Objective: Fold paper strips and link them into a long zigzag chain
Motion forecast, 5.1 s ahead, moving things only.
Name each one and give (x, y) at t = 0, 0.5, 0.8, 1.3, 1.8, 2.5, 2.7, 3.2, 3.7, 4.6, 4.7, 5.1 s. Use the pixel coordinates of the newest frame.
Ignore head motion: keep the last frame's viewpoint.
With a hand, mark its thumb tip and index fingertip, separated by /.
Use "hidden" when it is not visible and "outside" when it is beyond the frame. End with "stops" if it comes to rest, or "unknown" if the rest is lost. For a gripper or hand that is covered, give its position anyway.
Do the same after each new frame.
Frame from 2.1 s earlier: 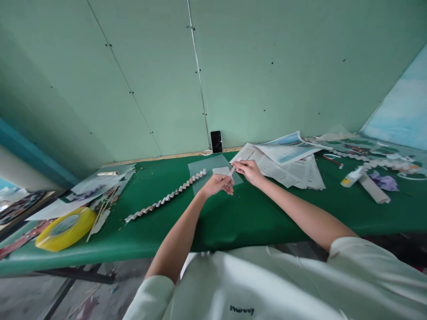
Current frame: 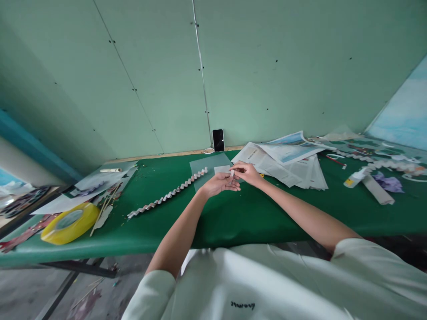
left hand: (236, 177)/(238, 180) (236, 177)/(238, 180) (237, 180)/(239, 181) (236, 178)/(237, 181) (234, 175)/(233, 181) (225, 170)/(225, 177) (226, 171)/(227, 177) (230, 172)/(229, 175) (230, 170)/(229, 174) (228, 169)/(228, 170) stops

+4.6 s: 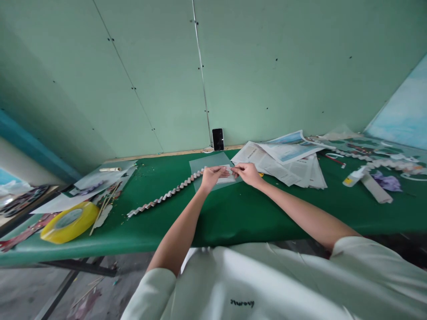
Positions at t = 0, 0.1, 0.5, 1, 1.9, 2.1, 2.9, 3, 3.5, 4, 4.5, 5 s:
left hand: (228, 168)/(227, 170) (227, 167)/(227, 168) (228, 167)/(228, 168) (228, 169)/(227, 171) (221, 172)/(223, 175) (216, 170)/(218, 172) (229, 172)/(227, 170) stops
right hand: (231, 168)/(233, 174) (230, 168)/(233, 174) (231, 169)/(234, 176) (230, 170)/(233, 177) (225, 175)/(231, 181) (226, 174)/(234, 181) (228, 171)/(228, 172) stops

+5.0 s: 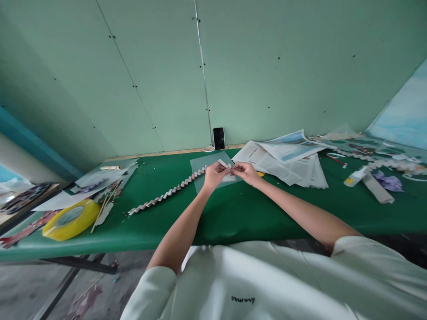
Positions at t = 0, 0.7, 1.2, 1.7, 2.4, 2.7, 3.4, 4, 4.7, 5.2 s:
small folded paper strip: (225, 165) (223, 163) (225, 165) (232, 169) (230, 174) (231, 174) (232, 169) (232, 170) (231, 174) (228, 174)
left hand: (231, 168)/(227, 168) (228, 165)/(226, 165) (231, 168)/(230, 173) (236, 173)/(235, 179) (232, 172)/(234, 177) (233, 173)/(233, 178) (233, 172)/(235, 178) (232, 172)/(234, 179) (232, 173)/(233, 177) (229, 170)/(232, 171)

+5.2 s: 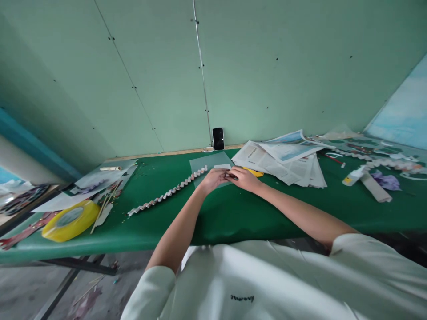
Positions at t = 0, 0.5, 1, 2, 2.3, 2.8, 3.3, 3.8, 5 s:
zigzag paper chain: (170, 192) (170, 192) (170, 192) (171, 192) (172, 194) (179, 191) (187, 192) stops
left hand: (228, 170)/(231, 171) (229, 169)/(229, 170) (227, 172)/(228, 175) (207, 172)/(204, 169) (210, 173)/(207, 171) (218, 173)/(217, 169) (227, 173)/(228, 171) (225, 177)/(227, 172) (224, 175)/(227, 173)
right hand: (227, 178)/(226, 177) (230, 174)/(226, 174) (229, 175)/(229, 177) (229, 174)/(230, 175) (229, 172)/(227, 172) stops

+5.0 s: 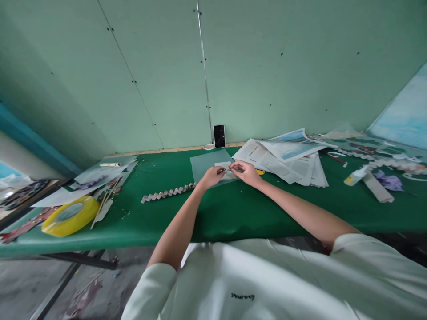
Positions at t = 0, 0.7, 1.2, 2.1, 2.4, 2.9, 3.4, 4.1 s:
zigzag paper chain: (184, 188) (189, 192) (189, 192) (190, 194) (189, 194) (194, 197) stops

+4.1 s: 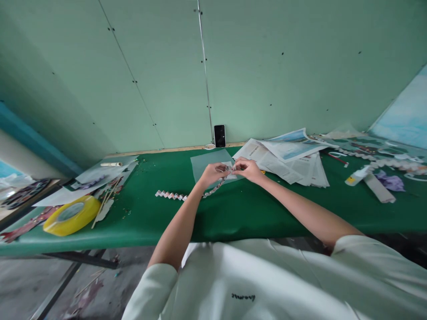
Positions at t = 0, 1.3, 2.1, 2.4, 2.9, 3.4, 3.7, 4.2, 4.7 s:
zigzag paper chain: (197, 196) (199, 197) (206, 195) (204, 197) (208, 196) stops
left hand: (232, 172)/(229, 171) (231, 172)/(228, 168) (234, 169)/(229, 168) (233, 169)/(230, 167) (232, 169)/(233, 165) (232, 170)/(236, 163) (233, 169)/(231, 158) (234, 167)/(230, 162) (235, 168)/(233, 163)

